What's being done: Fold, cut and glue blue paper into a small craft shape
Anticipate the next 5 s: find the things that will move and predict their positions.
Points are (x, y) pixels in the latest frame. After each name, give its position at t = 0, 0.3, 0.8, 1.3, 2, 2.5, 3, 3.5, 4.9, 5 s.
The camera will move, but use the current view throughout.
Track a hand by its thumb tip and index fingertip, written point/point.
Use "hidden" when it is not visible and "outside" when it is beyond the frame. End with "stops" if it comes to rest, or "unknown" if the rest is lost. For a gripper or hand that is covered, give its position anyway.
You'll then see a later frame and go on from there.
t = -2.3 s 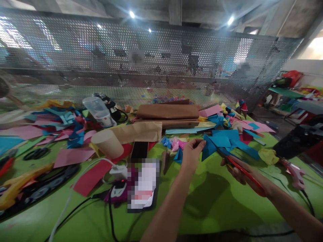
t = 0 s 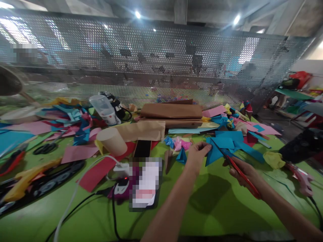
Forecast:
red-handled scissors: (238, 171) (239, 170) (240, 168) (250, 159) (258, 160) (267, 162) stops
blue paper piece: (213, 153) (215, 155) (215, 155) (213, 149) (220, 141) (223, 145) (218, 151) (219, 152) (225, 151) (221, 152)
folded blue paper cone: (182, 157) (182, 157) (182, 157) (182, 157) (182, 157) (182, 157) (184, 160) (195, 154) (208, 152) (209, 152)
left hand: (215, 145)/(211, 148) (217, 148)/(214, 151) (217, 147)/(214, 150) (211, 142)/(207, 142) (185, 135)/(186, 134) (181, 158)/(180, 155) (182, 159)/(180, 154) (196, 154)/(194, 151) (207, 150)/(205, 149) (209, 150)/(208, 148)
right hand: (226, 168)/(225, 166) (227, 168)/(224, 164) (229, 163)/(226, 162) (254, 155)/(249, 150) (227, 144)/(227, 142) (227, 146)/(224, 142) (221, 149)/(218, 145) (222, 150)/(221, 147) (224, 152)/(222, 149) (222, 154)/(219, 150)

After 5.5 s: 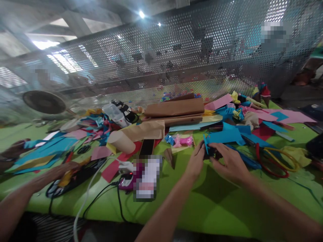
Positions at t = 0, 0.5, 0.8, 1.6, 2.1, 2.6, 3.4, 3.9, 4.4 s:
blue paper piece: (212, 151) (214, 149) (210, 151) (213, 154) (213, 156) (211, 148) (213, 144) (215, 143) (210, 145)
folded blue paper cone: (206, 147) (209, 153) hidden hidden hidden hidden hidden hidden hidden
left hand: (204, 146)/(207, 140) (211, 148)/(216, 142) (203, 142)/(213, 141) (216, 150)/(219, 150) (215, 150)/(219, 153) (210, 147)/(209, 150) (210, 148)/(207, 154) (211, 149)/(210, 156) (203, 144)/(202, 153)
right hand: (212, 156)/(208, 148) (212, 148)/(215, 141) (215, 144)/(218, 146) (214, 146)/(218, 146) (214, 145)/(216, 145) (217, 143)/(219, 144) (218, 142)/(220, 144) (220, 140)/(220, 142) (215, 146)/(217, 147)

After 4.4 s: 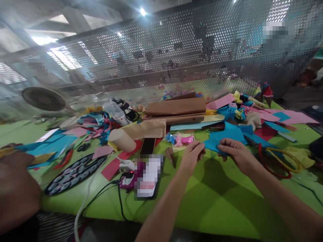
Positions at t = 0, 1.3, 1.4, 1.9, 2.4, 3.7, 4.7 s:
blue paper piece: (212, 145) (211, 145) (210, 145) (217, 152) (218, 144) (217, 145) (213, 145)
left hand: (205, 143)/(203, 152) (207, 143)/(210, 148) (207, 144)/(208, 152) (214, 152)/(213, 160) (212, 148)/(209, 156) (211, 149)/(213, 149) (209, 146)/(209, 154)
right hand: (217, 145)/(219, 147) (210, 153)/(215, 156) (210, 153)/(217, 154) (215, 147)/(218, 147) (223, 141)/(222, 136) (222, 141)/(221, 139) (215, 147)/(217, 148)

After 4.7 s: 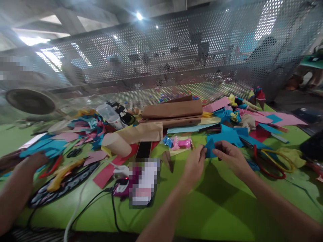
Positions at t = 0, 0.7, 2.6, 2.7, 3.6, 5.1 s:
red-handled scissors: (265, 165) (265, 165) (237, 176) (229, 176) hidden (222, 176)
blue paper piece: (210, 148) (208, 146) (201, 147) stops
left hand: (206, 149)/(206, 157) (204, 147)/(207, 152) (195, 143)/(198, 152) (196, 143)/(198, 152) (196, 145)/(200, 151) (196, 144)/(201, 149)
right hand: (212, 150)/(214, 150) (211, 154)/(219, 159) (234, 176)/(227, 160) (221, 179)/(216, 164) unknown

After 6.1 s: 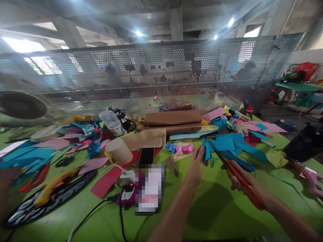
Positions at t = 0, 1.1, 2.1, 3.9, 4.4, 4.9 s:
red-handled scissors: (234, 172) (231, 170) hidden (256, 154) stops
blue paper piece: (207, 150) (213, 153) (208, 151) (218, 146) (219, 162) (220, 160)
folded blue paper cone: hidden hidden hidden (201, 155) (195, 160) (190, 164)
left hand: (204, 145)/(207, 152) (211, 149)/(211, 157) (205, 147)/(207, 150) (199, 155)/(200, 149) (215, 160)/(217, 159) (218, 162)/(215, 164)
right hand: (229, 176)/(223, 163) (221, 170)/(218, 159) (237, 145)/(234, 145) (221, 149)/(227, 154) (222, 160)/(223, 161) (219, 152)/(220, 153)

